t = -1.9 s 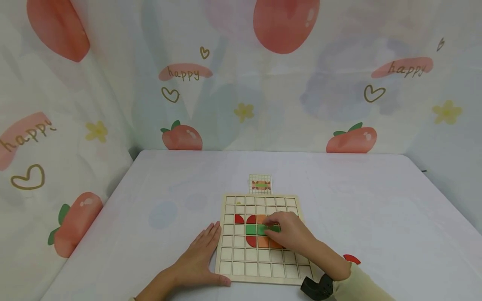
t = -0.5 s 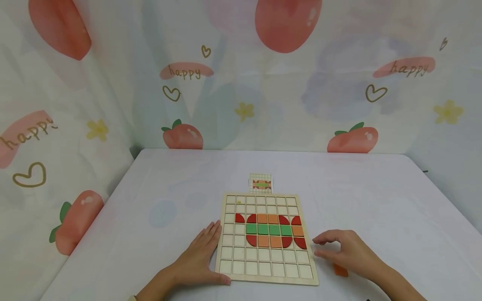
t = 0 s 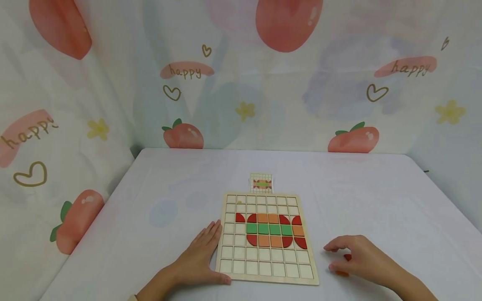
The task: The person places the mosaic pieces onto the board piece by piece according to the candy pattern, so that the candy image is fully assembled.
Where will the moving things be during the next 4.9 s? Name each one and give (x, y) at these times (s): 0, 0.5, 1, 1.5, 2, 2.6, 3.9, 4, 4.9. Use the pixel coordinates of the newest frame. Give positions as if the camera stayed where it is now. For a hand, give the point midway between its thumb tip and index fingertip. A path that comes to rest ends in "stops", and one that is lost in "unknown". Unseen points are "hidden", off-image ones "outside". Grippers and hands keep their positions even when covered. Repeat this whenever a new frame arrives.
orange square mosaic tile: (342, 272) (341, 268) (341, 268) (342, 268) (329, 255) (312, 240) (274, 222) (270, 221) (246, 225)
right hand: (333, 259) (341, 266) (345, 268) (348, 268) (336, 255) (318, 240) (281, 223) (278, 223) (253, 226)

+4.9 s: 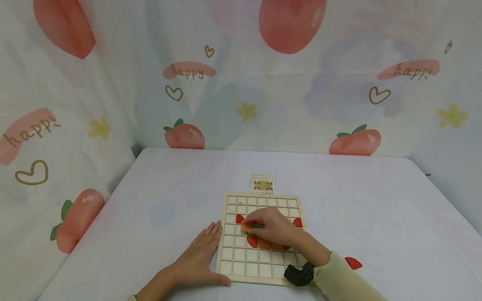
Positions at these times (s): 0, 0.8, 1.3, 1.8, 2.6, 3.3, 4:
right hand: (253, 227) (248, 230) (248, 230) (256, 231) (290, 236) (322, 242) (347, 254)

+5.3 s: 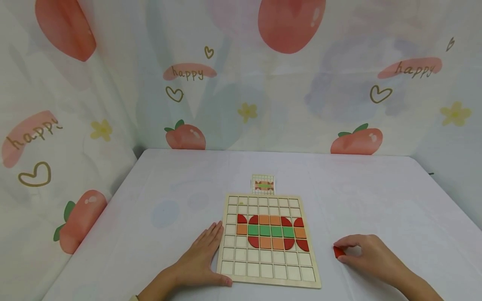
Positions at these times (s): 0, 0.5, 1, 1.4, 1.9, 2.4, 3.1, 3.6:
red quarter-circle mosaic tile: (339, 252) (332, 247) (331, 249) (333, 245) (336, 243) (336, 247) (316, 240) (291, 237)
right hand: (342, 252) (336, 247) (336, 249) (337, 244) (338, 244) (340, 247) (320, 239) (297, 235)

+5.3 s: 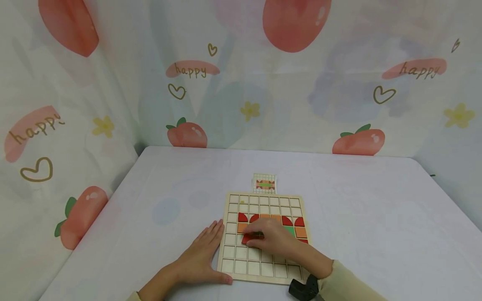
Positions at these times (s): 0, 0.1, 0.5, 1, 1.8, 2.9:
right hand: (252, 238) (252, 239) (250, 239) (248, 238) (247, 238) (300, 242)

